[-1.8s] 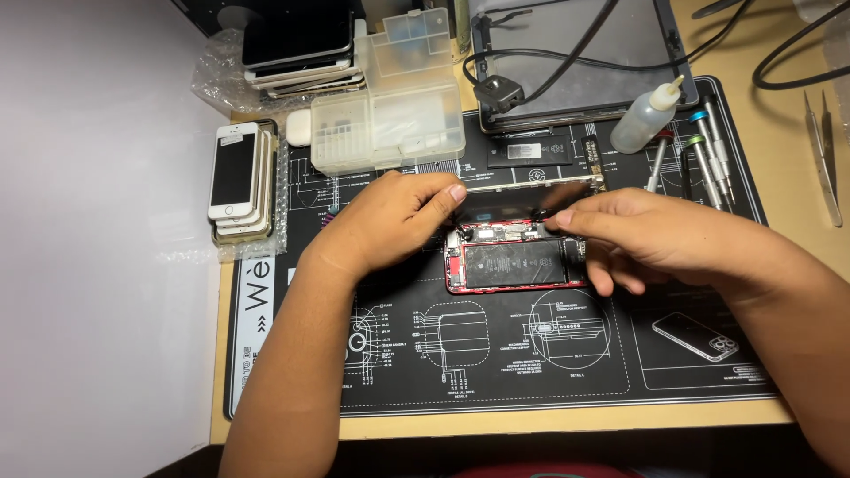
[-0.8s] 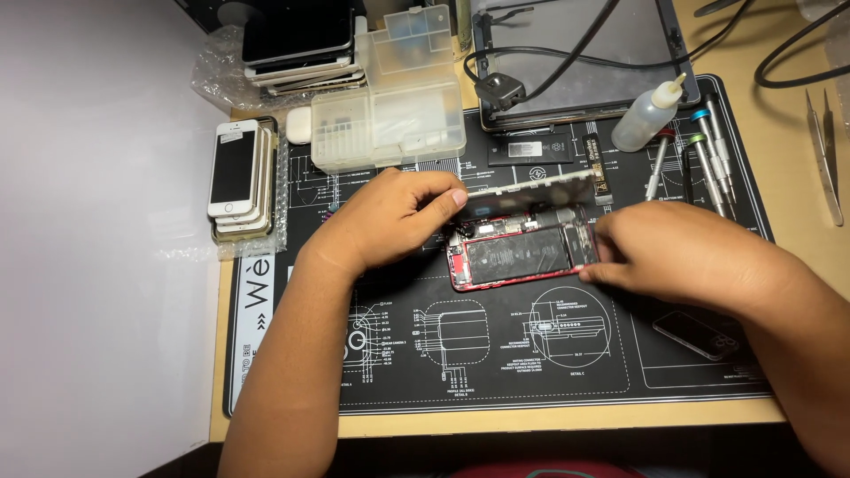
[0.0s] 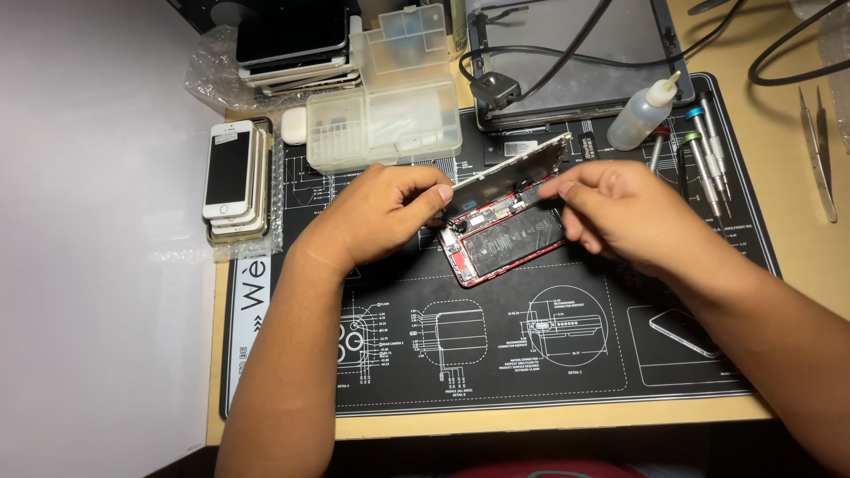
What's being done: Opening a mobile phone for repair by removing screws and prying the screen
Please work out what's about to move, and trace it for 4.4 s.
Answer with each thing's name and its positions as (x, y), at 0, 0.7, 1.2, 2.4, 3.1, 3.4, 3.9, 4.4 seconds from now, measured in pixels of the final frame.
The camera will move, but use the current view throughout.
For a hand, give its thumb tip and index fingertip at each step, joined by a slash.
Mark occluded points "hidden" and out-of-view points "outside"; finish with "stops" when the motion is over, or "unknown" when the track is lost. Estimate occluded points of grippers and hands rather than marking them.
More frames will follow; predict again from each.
red phone body: (513, 235) (513, 235) (513, 235) (513, 235) (513, 235) (506, 245) (507, 256) (509, 260)
white phone screen assembly: (507, 174) (507, 175) (507, 175) (507, 175) (508, 222) (510, 235) (510, 254) (509, 256)
left hand: (446, 190)/(445, 212) (444, 191)/(448, 213) (443, 193)/(449, 212) (444, 190)/(442, 216) (471, 265)/(469, 222) (481, 282)/(465, 222) (464, 302)/(478, 226) (492, 241)/(467, 201)
right hand: (562, 187)/(537, 198) (558, 185)/(528, 196) (558, 184)/(529, 194) (524, 230)/(519, 217) (518, 249)/(512, 168) (523, 275)/(498, 190) (515, 299)/(531, 224) (519, 296)/(527, 228)

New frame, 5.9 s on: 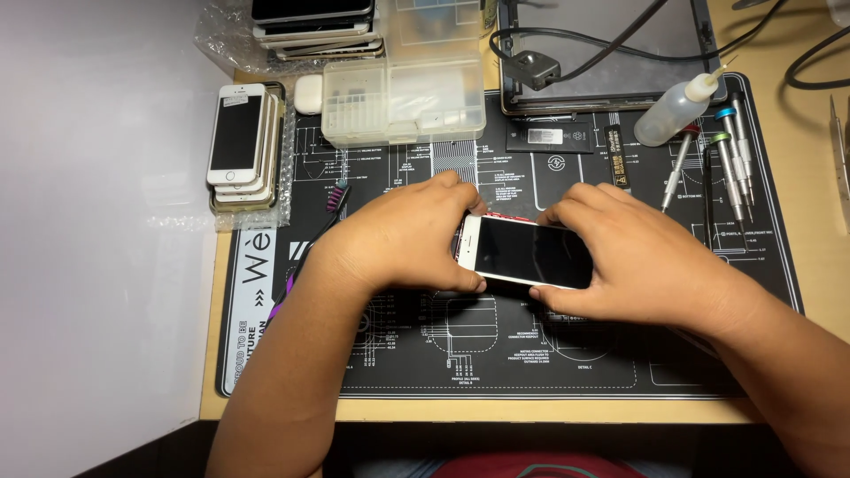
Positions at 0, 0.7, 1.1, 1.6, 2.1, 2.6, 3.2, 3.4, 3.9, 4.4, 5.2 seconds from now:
white phone screen assembly: (530, 252) (536, 234) (541, 223) (540, 210) (541, 209) (540, 203) (543, 201) (542, 200) (547, 189) stops
left hand: (477, 293)/(479, 220) (462, 224)/(493, 217) (477, 211)/(500, 206) (475, 200)/(509, 185) (480, 199)/(505, 191) (441, 195)/(448, 205) (475, 297)/(437, 219) (464, 282)/(452, 216) (457, 256)/(473, 187) (476, 203)/(489, 202) (477, 208)/(490, 200)
right hand: (539, 300)/(545, 235) (551, 252)/(538, 228) (558, 230)/(550, 221) (575, 227)/(552, 213) (576, 226)/(549, 214) (577, 223)/(559, 215) (576, 221)/(560, 215) (578, 222)/(562, 212) (586, 214)/(568, 204) stops

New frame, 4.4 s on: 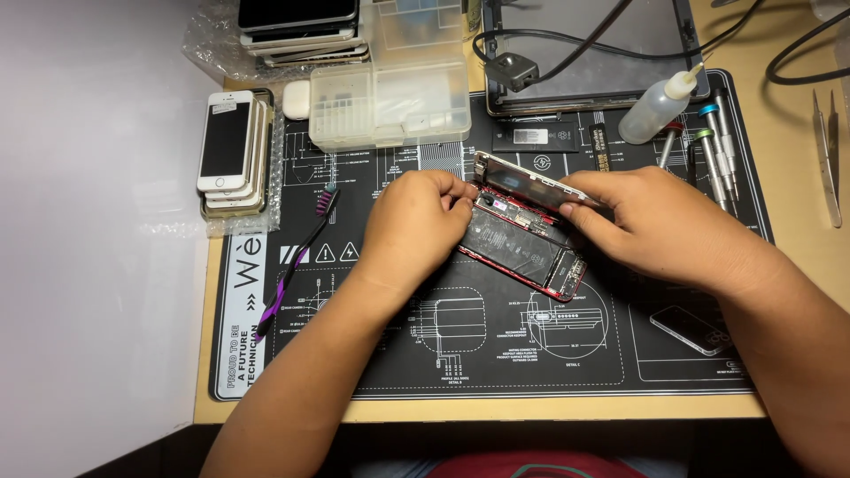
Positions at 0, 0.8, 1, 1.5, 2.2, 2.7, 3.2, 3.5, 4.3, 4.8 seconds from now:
left hand: (462, 204)/(476, 203) (464, 209)/(477, 201) (467, 209)/(477, 200) (476, 207)/(483, 201) (467, 202)/(479, 194) (467, 200)/(479, 193) (466, 199)/(478, 191) (467, 198)/(479, 192) (467, 195)/(478, 192) (448, 190)/(470, 189)

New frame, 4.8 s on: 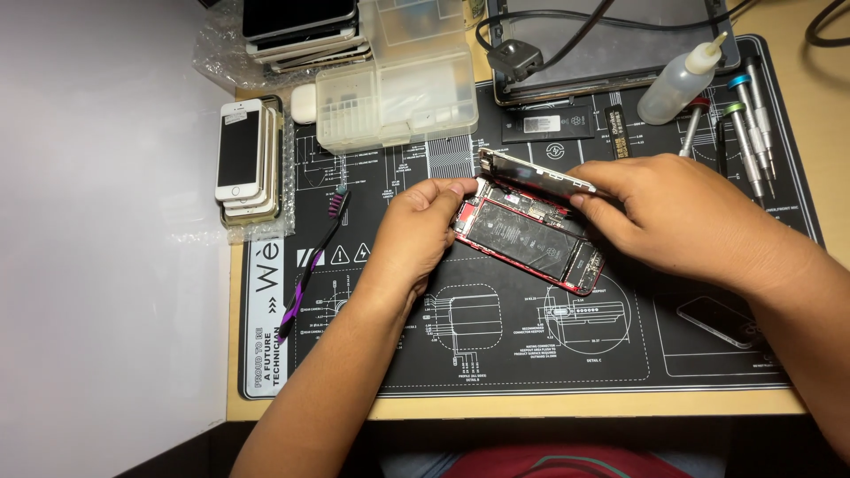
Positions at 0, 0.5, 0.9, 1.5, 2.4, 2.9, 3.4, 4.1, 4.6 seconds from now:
red phone body: (529, 238) (532, 238) (531, 238) (531, 263) (525, 271) (540, 276) stops
white phone screen assembly: (542, 178) (547, 171) (550, 157) (572, 192) (536, 182) (499, 178) (357, 106) (346, 102) (349, 98)
left hand: (458, 187)/(480, 184) (460, 195)/(473, 194) (459, 208)/(459, 193) (458, 250)/(457, 208) (455, 227)/(475, 211) (544, 203)/(458, 154) (391, 121)/(316, 96) (370, 102)/(301, 88) (376, 97)/(301, 85)
right hand: (583, 203)/(568, 193) (586, 198)/(570, 187) (586, 188)/(579, 185) (599, 195)/(593, 198) (566, 205)/(548, 185) (520, 242)/(529, 234) (534, 219)/(521, 177) (562, 182)/(551, 159) (578, 164)/(572, 148)

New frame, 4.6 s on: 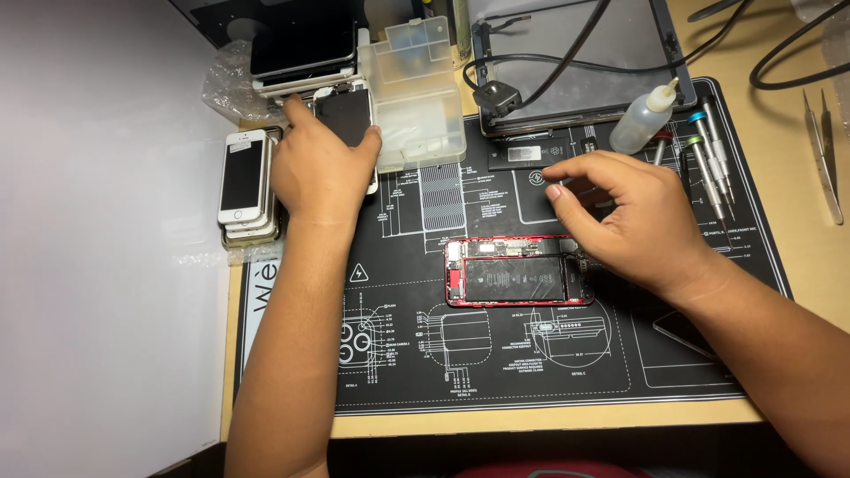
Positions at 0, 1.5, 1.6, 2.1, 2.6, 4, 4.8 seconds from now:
red phone body: (518, 271) (525, 271) (525, 270) (521, 271) (519, 273) (517, 272) (499, 251)
green-capped screwdriver: (707, 177) (707, 177) (707, 177) (707, 177) (707, 177) (711, 141) (554, 190)
left hand: (372, 129)/(303, 118) (503, 328)/(499, 217) (504, 326)/(500, 233) (493, 325)/(487, 239) (484, 329)/(478, 248) (484, 318)/(467, 245) (468, 291)/(453, 226)
right hand: (555, 190)/(549, 176) (553, 247)/(575, 224) (553, 257)/(565, 225) (567, 233)/(584, 234) (567, 239)/(578, 236) (710, 160)/(742, 164) (550, 202)/(557, 168)

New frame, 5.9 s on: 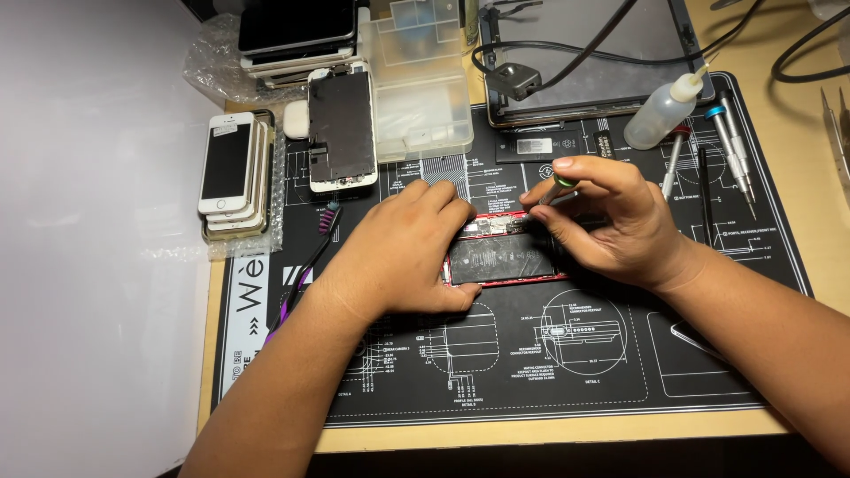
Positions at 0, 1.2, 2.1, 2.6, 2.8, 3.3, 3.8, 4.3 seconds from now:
left hand: (475, 289)/(464, 220) (534, 216)/(534, 210) (536, 219)/(542, 158) (532, 219)/(540, 157) (537, 222)/(538, 156) (532, 228)/(537, 161) (494, 203)/(510, 164) (502, 231)/(506, 222)
right hand: (540, 214)/(562, 168) (531, 206)/(540, 187) (534, 196)/(543, 173) (520, 205)/(537, 173) (534, 198)/(542, 174) (529, 201)/(544, 174) (537, 200)/(550, 163) (546, 201)/(569, 152)

